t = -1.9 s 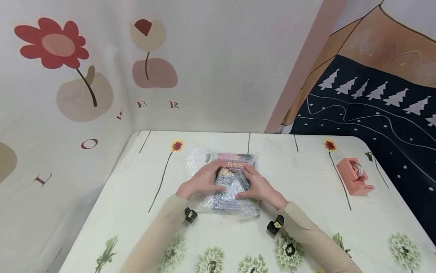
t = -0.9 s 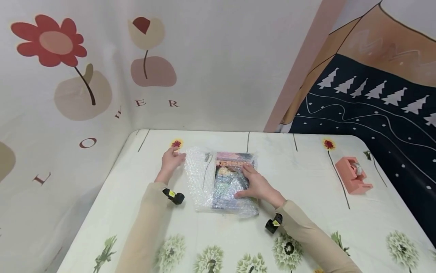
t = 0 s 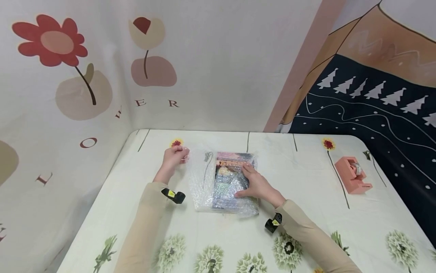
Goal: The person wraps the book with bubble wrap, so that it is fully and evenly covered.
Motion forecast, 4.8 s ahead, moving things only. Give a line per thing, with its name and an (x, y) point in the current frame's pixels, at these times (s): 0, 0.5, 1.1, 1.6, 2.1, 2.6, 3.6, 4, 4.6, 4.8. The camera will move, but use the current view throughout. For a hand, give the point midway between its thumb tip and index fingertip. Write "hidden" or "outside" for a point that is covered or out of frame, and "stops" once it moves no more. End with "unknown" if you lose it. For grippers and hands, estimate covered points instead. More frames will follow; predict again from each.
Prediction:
clear bubble wrap sheet: (223, 182) (228, 181) (232, 182) (234, 183) stops
left hand: (181, 151) (194, 146) (221, 150) (233, 158) (234, 161) (233, 166) (233, 171) (223, 179) (211, 201) (216, 203)

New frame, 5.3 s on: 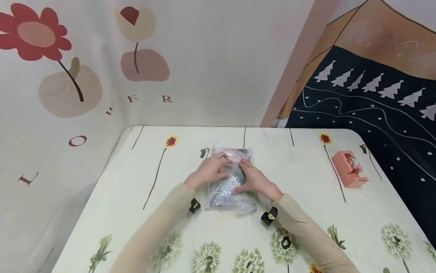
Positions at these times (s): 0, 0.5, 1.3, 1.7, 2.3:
right hand: (230, 176) (230, 176) (230, 176) (236, 172) (277, 157)

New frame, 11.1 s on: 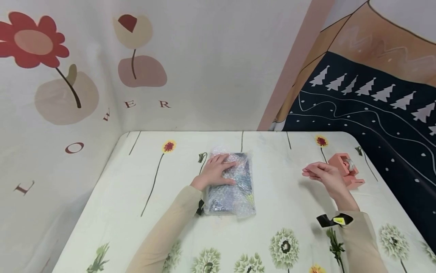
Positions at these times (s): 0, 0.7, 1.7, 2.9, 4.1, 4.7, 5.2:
piece of clear tape: (305, 169) (272, 158) (241, 161) (236, 166) stops
right hand: (302, 167) (267, 159) (236, 165) (231, 171) (229, 173) (235, 176) (234, 174)

